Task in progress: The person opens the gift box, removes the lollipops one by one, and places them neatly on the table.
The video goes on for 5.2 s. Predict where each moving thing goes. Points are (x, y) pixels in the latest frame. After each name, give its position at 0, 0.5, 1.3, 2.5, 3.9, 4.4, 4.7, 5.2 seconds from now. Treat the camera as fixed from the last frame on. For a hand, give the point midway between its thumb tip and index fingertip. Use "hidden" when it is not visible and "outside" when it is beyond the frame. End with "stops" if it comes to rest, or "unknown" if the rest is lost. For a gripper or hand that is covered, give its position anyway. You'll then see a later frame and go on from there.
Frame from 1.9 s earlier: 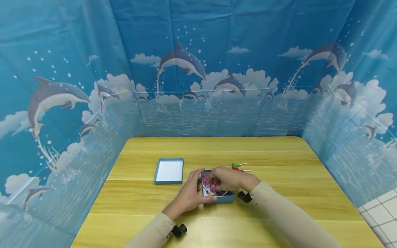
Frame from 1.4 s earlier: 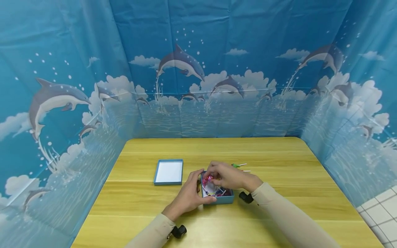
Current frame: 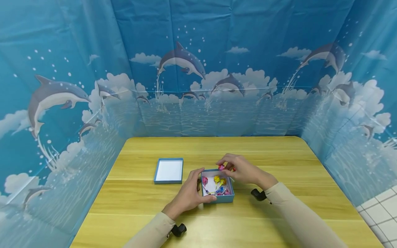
pink lollipop: (221, 167) (227, 168) (235, 168) (238, 175) (237, 176) hidden hidden hidden
right hand: (226, 169) (231, 169) (239, 170) (243, 175) (243, 175) (235, 172) (228, 174) (219, 177)

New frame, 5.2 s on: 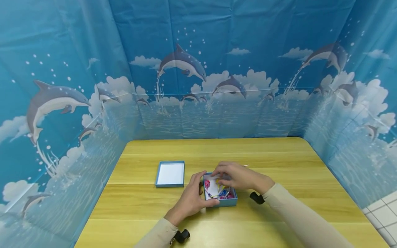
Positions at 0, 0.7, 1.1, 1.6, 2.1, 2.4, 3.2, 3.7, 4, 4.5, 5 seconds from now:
pink lollipop: (207, 183) (207, 183) (209, 186) (211, 190) (213, 188) (213, 188) (214, 183) (216, 176) (218, 173) (220, 171) (226, 172)
right hand: (221, 180) (215, 189) (216, 192) (217, 192) (218, 190) (218, 189) (219, 185) (220, 177) (222, 173) (224, 171) (230, 173)

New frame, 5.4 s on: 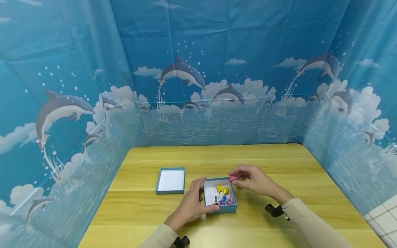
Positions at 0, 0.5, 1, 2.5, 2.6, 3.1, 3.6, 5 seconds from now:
pink lollipop: (233, 179) (238, 181) (241, 184) (243, 190) stops
right hand: (236, 179) (243, 182) (247, 184) (247, 191) (247, 191) (246, 189) (240, 186) (224, 203)

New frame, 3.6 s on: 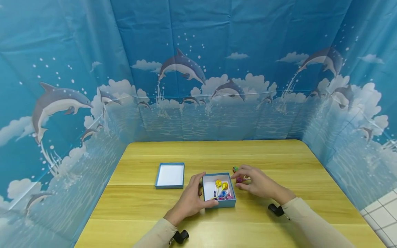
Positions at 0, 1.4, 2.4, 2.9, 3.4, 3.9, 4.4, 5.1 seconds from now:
pink lollipop: hidden hidden hidden (214, 188) (223, 179) (234, 174) (241, 179) (244, 186)
right hand: (240, 182) (223, 198) (219, 198) (221, 190) (228, 180) (239, 175) (247, 180) (250, 187)

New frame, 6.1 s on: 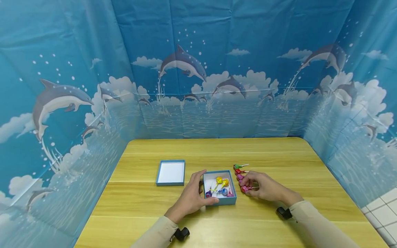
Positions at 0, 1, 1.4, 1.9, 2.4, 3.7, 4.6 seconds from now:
right hand: (249, 190) (248, 188) (247, 185) (238, 182) (225, 185) (216, 199) (214, 190)

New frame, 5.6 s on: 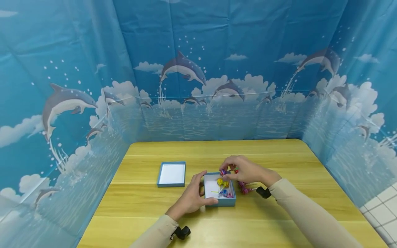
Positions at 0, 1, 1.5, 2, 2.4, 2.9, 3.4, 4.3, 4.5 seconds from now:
purple lollipop: (223, 173) (240, 166) (248, 164) (253, 165) (254, 165) (255, 165) (255, 165) (254, 165) hidden
right hand: (227, 175) (244, 167) (252, 165) (256, 166) (257, 165) (258, 166) (258, 166) (250, 167) (244, 169)

